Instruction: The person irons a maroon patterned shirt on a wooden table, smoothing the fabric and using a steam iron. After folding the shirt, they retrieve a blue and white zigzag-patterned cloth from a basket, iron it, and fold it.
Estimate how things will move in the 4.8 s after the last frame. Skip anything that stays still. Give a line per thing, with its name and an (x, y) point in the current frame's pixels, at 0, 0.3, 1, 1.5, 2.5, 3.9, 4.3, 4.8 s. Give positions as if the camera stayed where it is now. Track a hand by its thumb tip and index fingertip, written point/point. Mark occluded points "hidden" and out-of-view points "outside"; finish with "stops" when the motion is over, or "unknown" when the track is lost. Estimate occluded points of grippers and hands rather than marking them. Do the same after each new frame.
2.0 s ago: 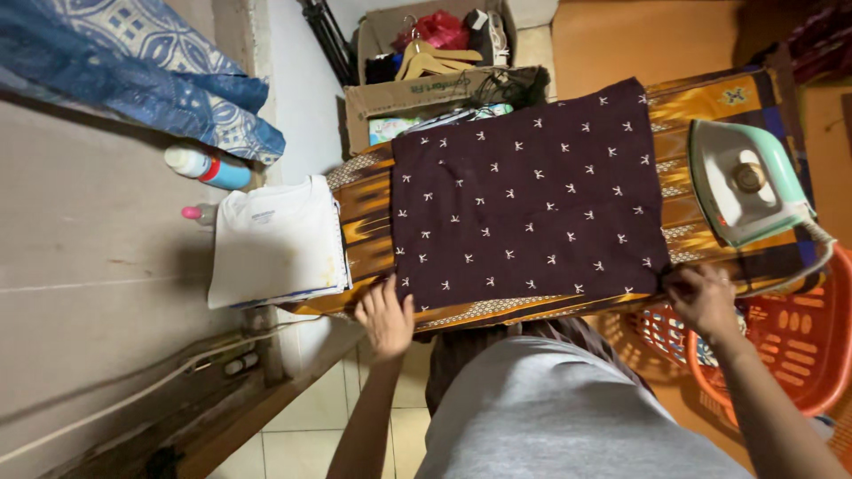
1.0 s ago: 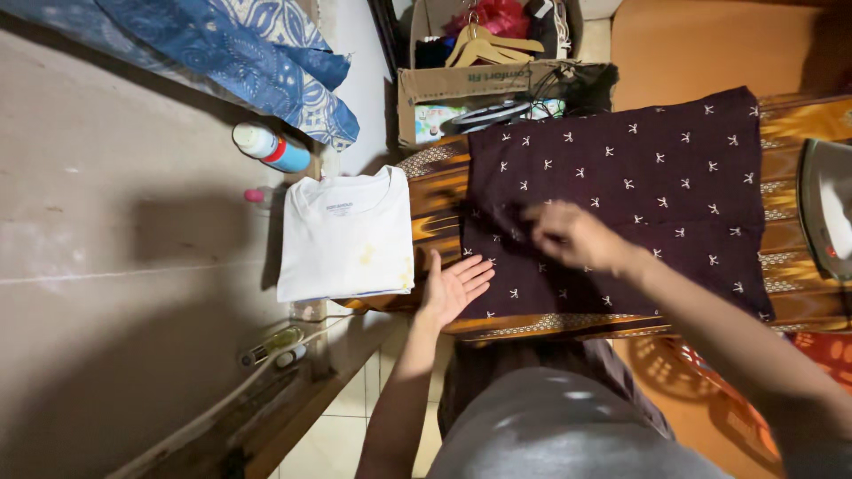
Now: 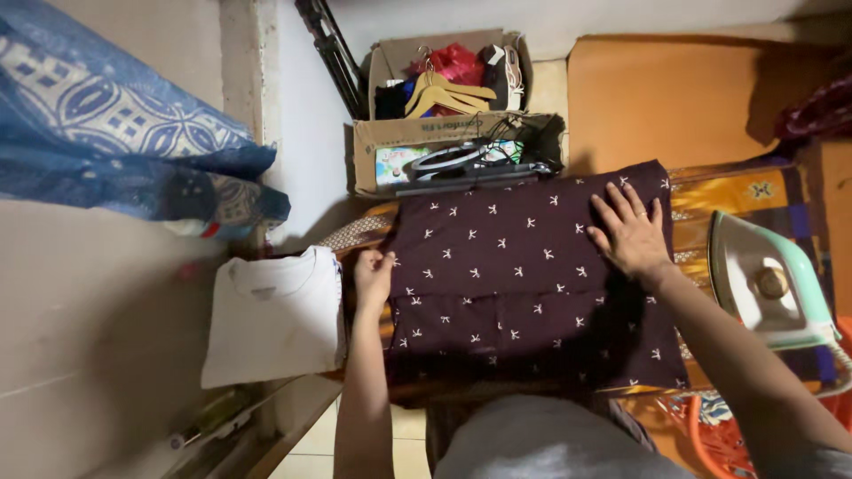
maroon patterned shirt: (532, 282) (537, 271) (531, 269) (535, 323) (530, 333) (488, 333) stops
left hand: (393, 253)/(383, 254) (388, 222)/(370, 215) (396, 177)/(357, 151) (408, 341)/(369, 300) (409, 354)/(394, 325) (508, 305)/(514, 302) (514, 308)/(505, 281) (516, 317)/(543, 281)
right hand: (590, 231)/(596, 196) (607, 203)/(609, 162) (666, 185)/(671, 164) (680, 335)/(687, 325) (668, 371)/(676, 338) (514, 367)/(525, 323) (595, 333)/(603, 321) (552, 345)/(548, 311)

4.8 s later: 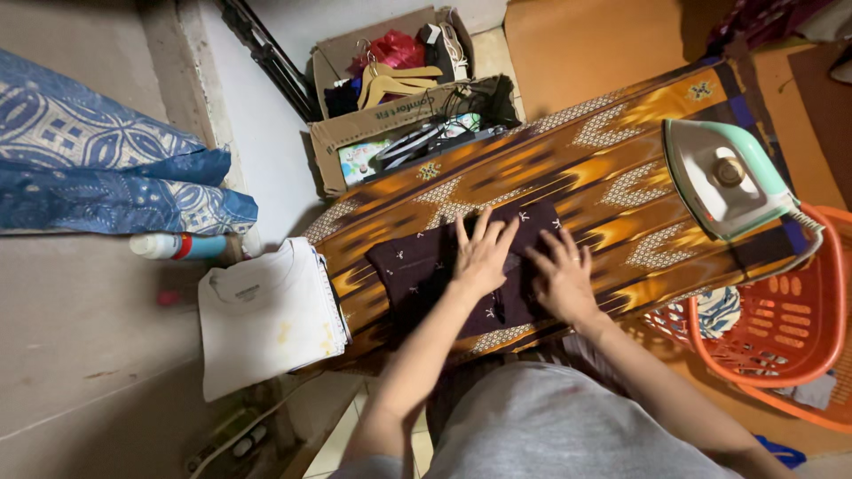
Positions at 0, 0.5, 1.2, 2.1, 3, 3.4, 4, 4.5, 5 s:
maroon patterned shirt: (469, 277) (466, 274) (394, 306) (483, 278) (521, 271) (492, 284) stops
mint green and white iron: (727, 176) (727, 176) (727, 176) (727, 176) (735, 179) (636, 252) (474, 262) (532, 270) (523, 242)
left hand: (499, 264)/(515, 223) (529, 277)/(524, 235) (395, 286)/(404, 271) (408, 242)/(471, 240) (479, 304)/(472, 298) (430, 320)/(430, 314) (397, 329)/(399, 325) (449, 312)/(437, 308) (473, 304)/(463, 307)
right hand: (539, 282)/(527, 251) (555, 262)/(574, 254) (400, 315)/(407, 288) (514, 310)/(492, 289) (734, 153)/(783, 134) (640, 243)/(649, 199) (453, 246)/(475, 239) (521, 262)/(522, 250) (510, 233)/(520, 215)

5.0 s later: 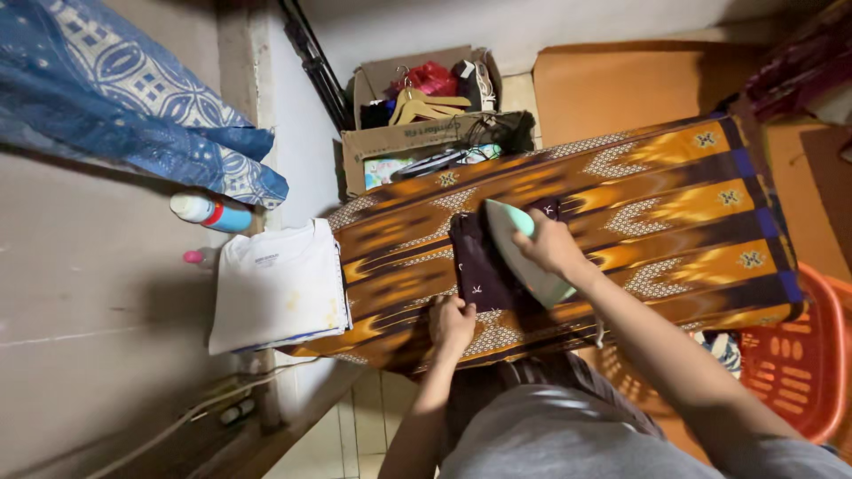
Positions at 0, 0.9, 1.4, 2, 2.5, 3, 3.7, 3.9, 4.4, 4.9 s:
maroon patterned shirt: (499, 259) (529, 262) (518, 272) (473, 290) (218, 303) (210, 319) (284, 287) (358, 281) hidden hidden
mint green and white iron: (527, 250) (661, 219) (673, 245) (652, 234) stops
left hand: (473, 305)/(462, 307) (478, 279)/(459, 279) (482, 280)/(474, 277) (452, 272)/(442, 260) (216, 287)/(208, 278) (208, 292)/(167, 281) (296, 285)/(258, 262) (338, 256)/(316, 249) (631, 365)/(636, 356) (625, 371)/(627, 343)
right hand: (516, 236)/(527, 222) (670, 249)/(679, 234) (679, 285)/(711, 261) (542, 273)/(538, 273) (312, 268)/(317, 261) (313, 293)/(327, 287) (390, 296)/(398, 295) (458, 306)/(453, 306) (635, 372)/(627, 370) (623, 403)/(618, 397)

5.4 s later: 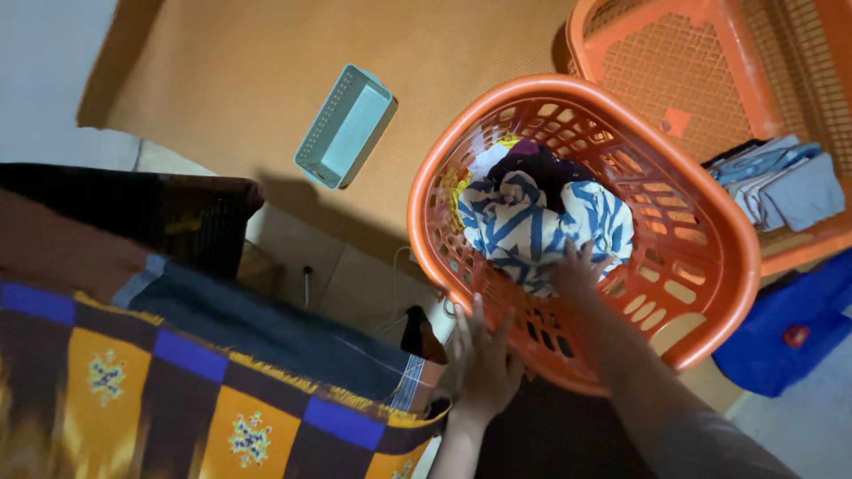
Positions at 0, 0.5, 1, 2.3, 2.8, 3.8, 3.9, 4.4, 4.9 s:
mint green and white iron: (279, 309) (279, 309) (279, 309) (279, 309) (279, 309) (279, 309) (250, 354) (285, 345) outside
blue and white zigzag shirt: (543, 233) (538, 221) (619, 439) outside outside outside outside outside outside
left hand: (514, 350)/(510, 309) (514, 336)/(508, 293) (530, 349)/(519, 311) outside outside outside outside outside/(267, 478) outside
right hand: (546, 274)/(554, 257) (561, 229)/(574, 217) (630, 315)/(602, 307) unknown

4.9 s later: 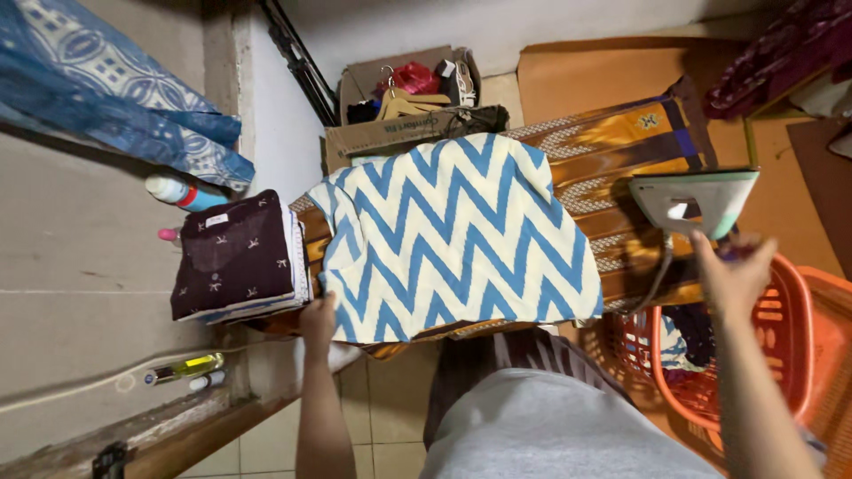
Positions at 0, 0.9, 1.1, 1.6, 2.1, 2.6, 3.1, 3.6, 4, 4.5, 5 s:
mint green and white iron: (695, 202) (695, 202) (695, 202) (695, 202) (679, 206) (477, 304) (354, 312) (371, 272) (483, 264) (526, 249) (409, 188)
blue and white zigzag shirt: (453, 239) (475, 88) (465, 168) (482, 227) (488, 229) (488, 227) (481, 229) (482, 230) (463, 219) (470, 216) (479, 223)
left hand: (332, 292)/(333, 311) (183, 68)/(189, 54) (225, 205)/(222, 185) (351, 303)/(343, 289) (362, 326)/(359, 327) (370, 338)/(374, 340) (358, 334)/(355, 336) (362, 322)/(355, 325) (391, 290)/(370, 265) (397, 289)/(375, 264) (399, 289)/(378, 264)
right hand: (697, 238)/(733, 244) (769, 2)/(754, 23) (735, 154)/(722, 162) (638, 270)/(651, 274) (708, 219)/(728, 210) (485, 301)/(483, 279) (352, 325)/(368, 309) (362, 283)/(383, 266) (481, 264)/(500, 250) (524, 259)/(533, 233) (399, 192)/(409, 179)

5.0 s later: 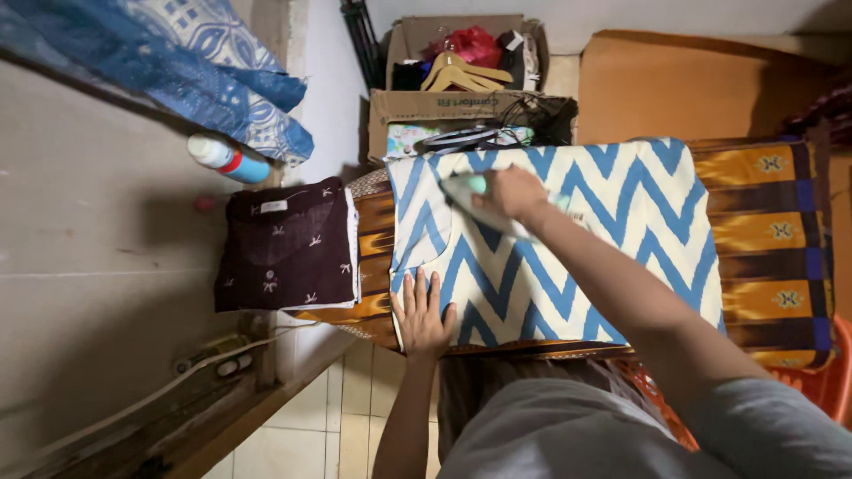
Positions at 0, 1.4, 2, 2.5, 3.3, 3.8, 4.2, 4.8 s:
mint green and white iron: (495, 202) (698, 272) (801, 257) (815, 263) stops
blue and white zigzag shirt: (556, 246) (534, 239) (539, 237) (562, 233) (609, 304) (564, 344) (553, 327) (545, 291)
left hand: (453, 304)/(433, 273) (449, 302)/(431, 272) (404, 291)/(376, 283) (387, 239)/(385, 242) (360, 335)/(360, 340) (406, 405)/(400, 408) (414, 373)/(394, 366) (419, 216)/(401, 217)
right hand: (472, 199)/(483, 183) (695, 247)/(722, 251) (748, 262)/(775, 253) (740, 264)/(733, 266) outside (767, 447)/(768, 463) (694, 403)/(701, 402) (692, 287)/(699, 277)

